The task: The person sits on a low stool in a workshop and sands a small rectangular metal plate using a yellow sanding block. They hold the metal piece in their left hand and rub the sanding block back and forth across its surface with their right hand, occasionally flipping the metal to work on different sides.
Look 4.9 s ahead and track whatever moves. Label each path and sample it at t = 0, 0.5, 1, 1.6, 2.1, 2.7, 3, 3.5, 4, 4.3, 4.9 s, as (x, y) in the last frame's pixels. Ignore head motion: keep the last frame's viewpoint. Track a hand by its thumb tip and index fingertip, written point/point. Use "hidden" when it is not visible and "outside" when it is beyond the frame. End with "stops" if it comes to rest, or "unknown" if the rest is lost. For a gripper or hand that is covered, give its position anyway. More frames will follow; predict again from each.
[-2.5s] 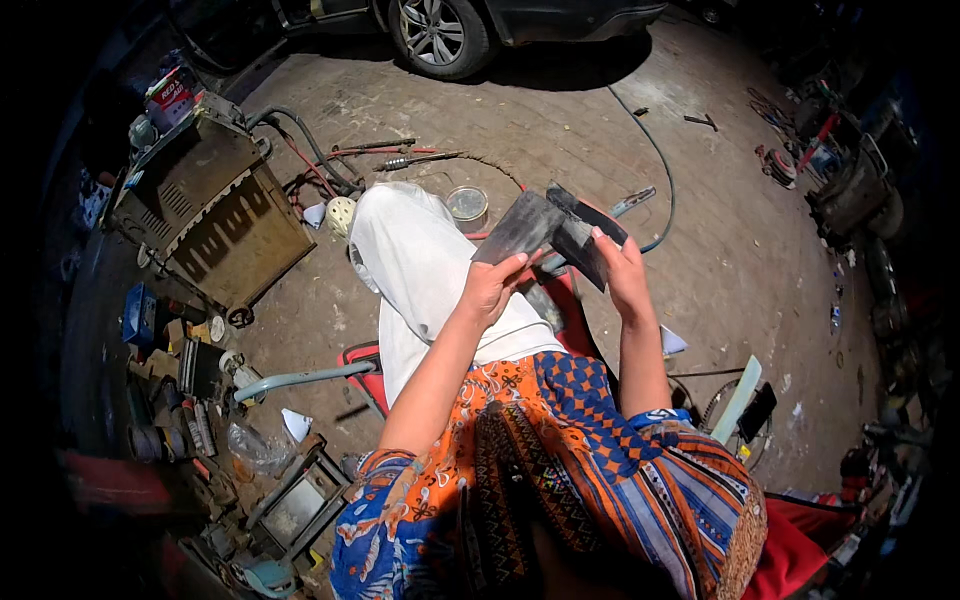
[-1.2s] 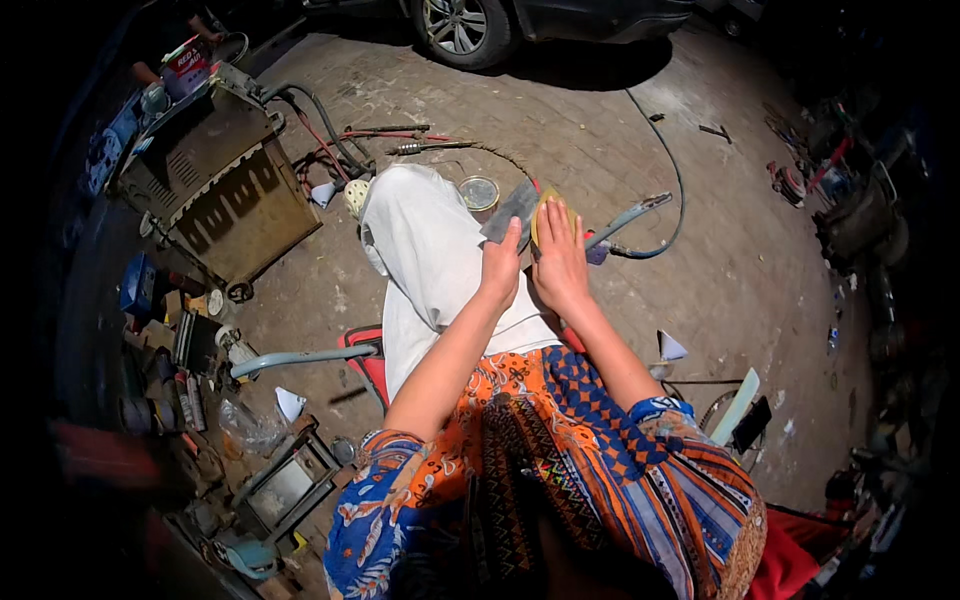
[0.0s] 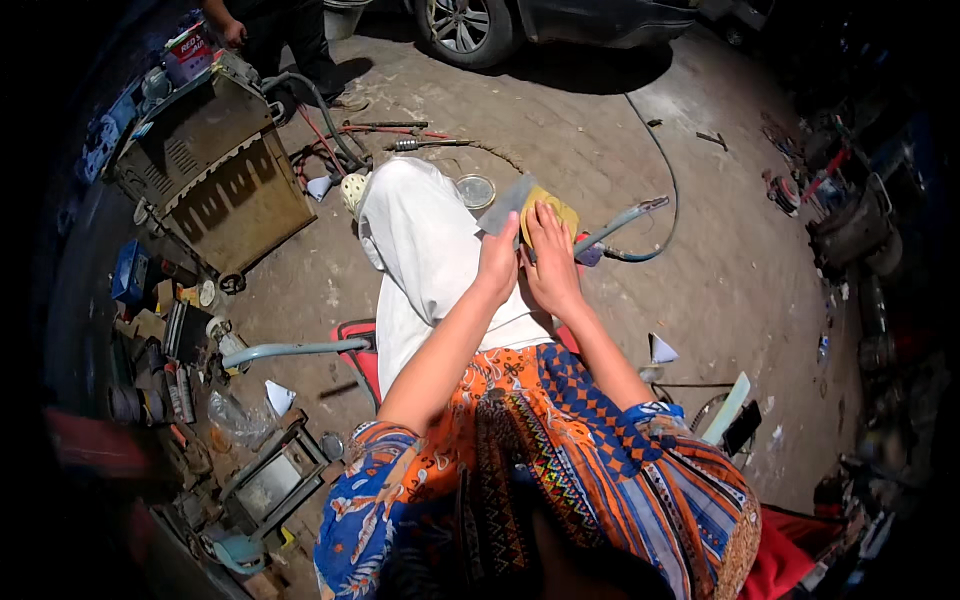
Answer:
gray rectangular metal plate: (509, 204) (510, 208) (509, 204) (505, 203) (507, 208) (506, 207) (506, 209) (511, 198) (536, 212) stops
yellow-backed folded sandpaper: (550, 219) (553, 224) (543, 232) (544, 215) (553, 207) (544, 223) (556, 208) (545, 225) (595, 219) (598, 229) (600, 226)
left hand: (509, 212)/(526, 218) (512, 216)/(527, 220) (508, 216)/(525, 221) (502, 213)/(519, 216) (504, 215)/(517, 214) (505, 215)/(526, 219) (505, 216)/(522, 213) (499, 213)/(526, 223) (524, 227)/(539, 229) (535, 235)/(538, 232) (522, 227)/(529, 223)
right hand: (523, 253)/(530, 213) (527, 254)/(535, 214) (520, 264)/(523, 226) (526, 247)/(528, 208) (535, 239)/(541, 198) (525, 251)/(526, 214) (538, 240)/(534, 199) (528, 255)/(524, 214) (599, 225)/(594, 206) (613, 225)/(602, 216) (613, 225)/(604, 221)

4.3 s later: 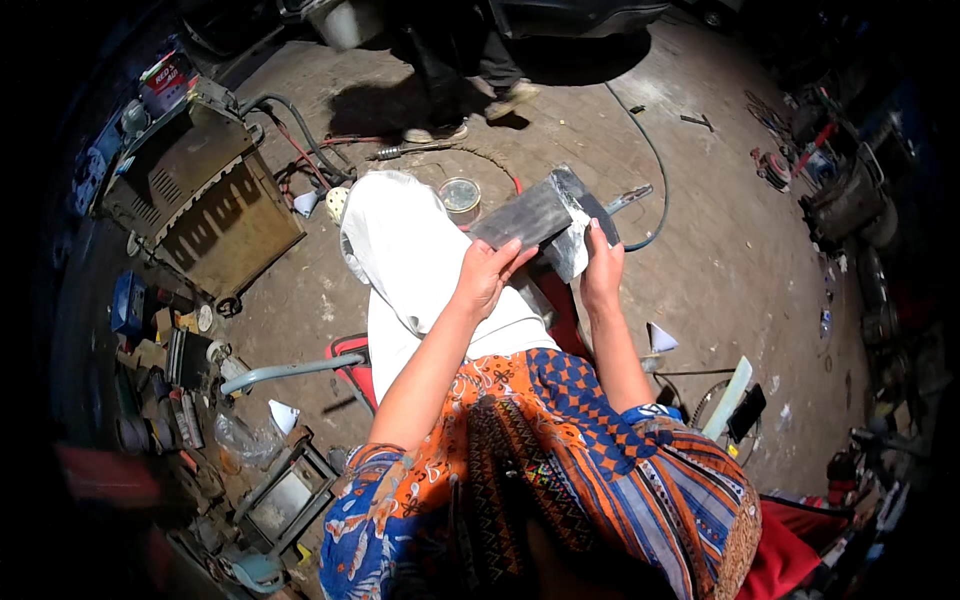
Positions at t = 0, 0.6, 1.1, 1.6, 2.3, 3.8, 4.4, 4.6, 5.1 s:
gray rectangular metal plate: (521, 220) (519, 220) (521, 224) (517, 222) (476, 227) (482, 224) (493, 225) (490, 225) (481, 225)
yellow-backed folded sandpaper: (581, 225) (583, 222) (572, 230) (568, 245) (536, 226) (531, 235) (542, 226) (537, 241) (527, 240)
left hand: (516, 238)/(520, 234) (503, 230)/(510, 226) (516, 244)/(513, 232) (506, 231)/(508, 231) (481, 222)/(501, 230) (491, 223)/(510, 235) (500, 225)/(502, 229) (496, 226)/(501, 230) (489, 225)/(507, 236)
right hand: (595, 220)/(584, 212) (595, 220)/(587, 216) (565, 229)/(567, 223) (557, 234)/(557, 230) (528, 267)/(516, 230) (507, 265)/(504, 229) (519, 241)/(522, 209) (517, 263)/(517, 233) (505, 270)/(507, 233)

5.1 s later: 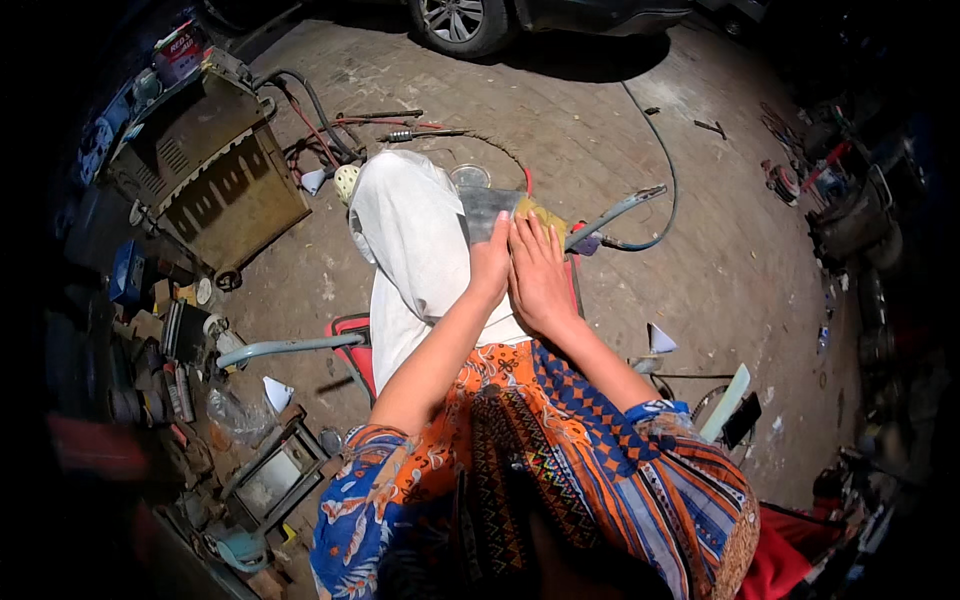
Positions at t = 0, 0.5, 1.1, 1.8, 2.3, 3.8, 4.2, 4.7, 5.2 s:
yellow-backed folded sandpaper: (540, 229) (541, 226) (555, 206) (550, 230) (546, 231) (582, 214) (557, 224) (555, 220) (570, 206)
left hand: (502, 212)/(519, 224) (501, 209)/(519, 219) (505, 208)/(517, 211) (504, 209)/(517, 216) (505, 210)/(515, 212) (511, 215)/(518, 211) (501, 211)/(512, 211) stops
right hand: (515, 258)/(520, 221) (514, 253)/(516, 218) (524, 230)/(528, 201) (519, 255)/(522, 222) (521, 255)/(523, 223) (570, 228)/(572, 199) (518, 245)/(527, 207) (512, 241)/(524, 204) (536, 222)/(544, 187)

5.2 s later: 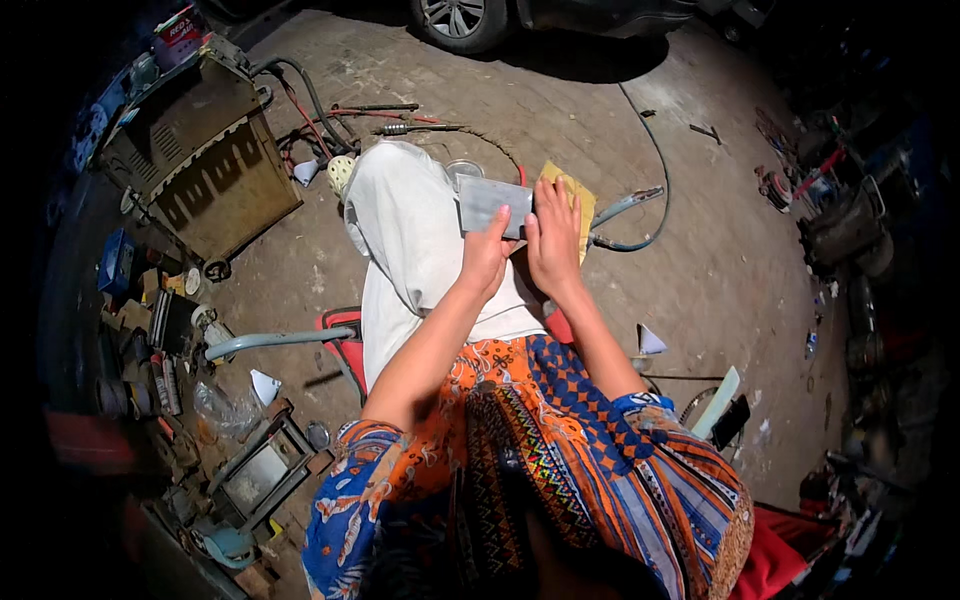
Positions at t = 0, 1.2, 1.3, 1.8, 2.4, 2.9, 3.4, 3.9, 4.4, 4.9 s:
gray rectangular metal plate: (497, 207) (491, 203) (493, 199) (491, 207) (522, 210) (498, 219) (492, 223) stops
yellow-backed folded sandpaper: (567, 204) (541, 235) (539, 225) (559, 207) (555, 218) (542, 228) (549, 240) stops
left hand: (503, 207)/(509, 200) (498, 203)/(510, 207) (498, 201)/(508, 204) (498, 206)/(506, 202) (531, 215)/(546, 233) (507, 219)/(514, 223) (500, 219)/(512, 224) (504, 220)/(513, 234) (499, 219)/(509, 219) (499, 221)/(514, 229)
right hand: (532, 219)/(542, 184) (509, 261)/(514, 226) (515, 248)/(521, 217) (540, 239)/(543, 207) (540, 248)/(542, 218) (530, 254)/(533, 228) (522, 260)/(528, 231) (524, 259)/(529, 230) (526, 260)/(531, 229) (516, 261)/(530, 226)

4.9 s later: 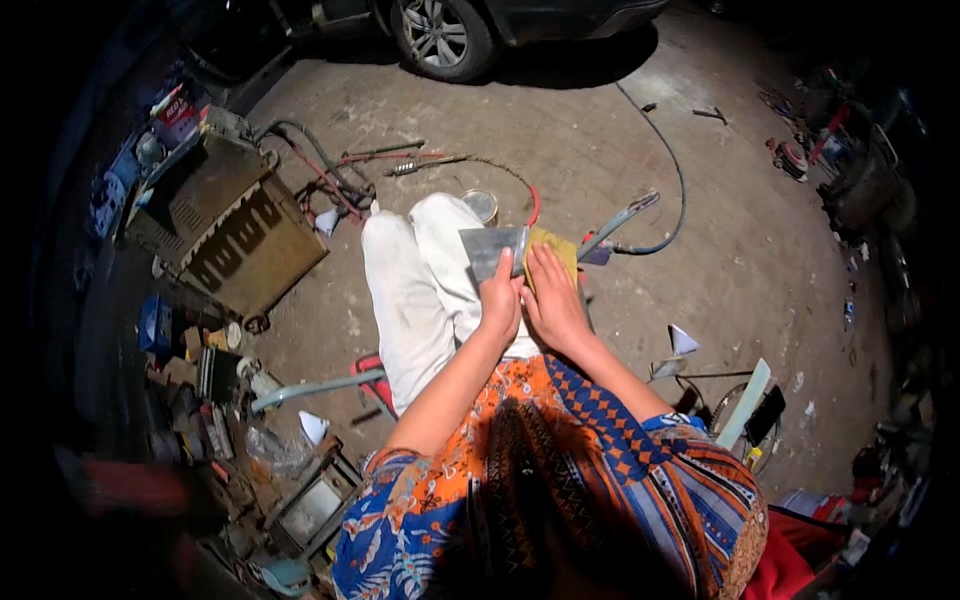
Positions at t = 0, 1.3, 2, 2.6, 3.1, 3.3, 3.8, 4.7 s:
gray rectangular metal plate: (495, 252) (488, 258) (497, 270) (497, 269) (466, 224) (444, 188) (421, 192) (425, 198)
yellow-backed folded sandpaper: (552, 259) (547, 250) (572, 244) (556, 262) (545, 238) (505, 195) (482, 206) (489, 214)
left hand: (504, 253)/(521, 258) (498, 262)/(505, 255) (501, 273)/(501, 262) (492, 269)/(502, 262) (466, 225)/(477, 229) (443, 191)/(454, 191) (423, 195)/(445, 195) (422, 205)/(445, 199)
right hand: (525, 290)/(533, 254) (523, 281)/(525, 245) (578, 253)/(573, 231) (577, 253)/(564, 247) (551, 258)/(546, 228) (497, 227)/(494, 190) (448, 234)/(449, 202) (451, 245)/(450, 212)

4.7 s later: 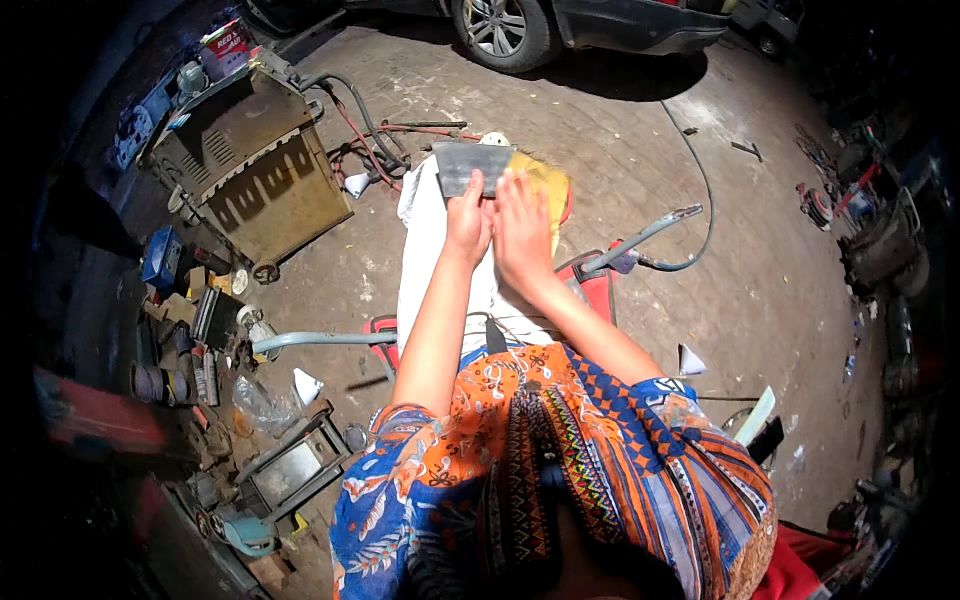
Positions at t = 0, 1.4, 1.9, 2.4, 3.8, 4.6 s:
gray rectangular metal plate: (474, 168) (474, 169) (476, 170) (488, 175) (503, 181) (505, 190)
yellow-backed folded sandpaper: (538, 193) (535, 194) (572, 185) (553, 188) (549, 179) (551, 175)
left hand: (471, 174)/(494, 173) (462, 173)/(498, 167) (470, 173)/(490, 164) (495, 188)/(498, 175) (494, 184)/(501, 168) (496, 193)/(503, 176)
right hand: (495, 217)/(501, 185) (491, 222)/(490, 189) (551, 208)/(555, 174) (526, 216)/(528, 182) (509, 205)/(520, 164) (515, 208)/(520, 170)

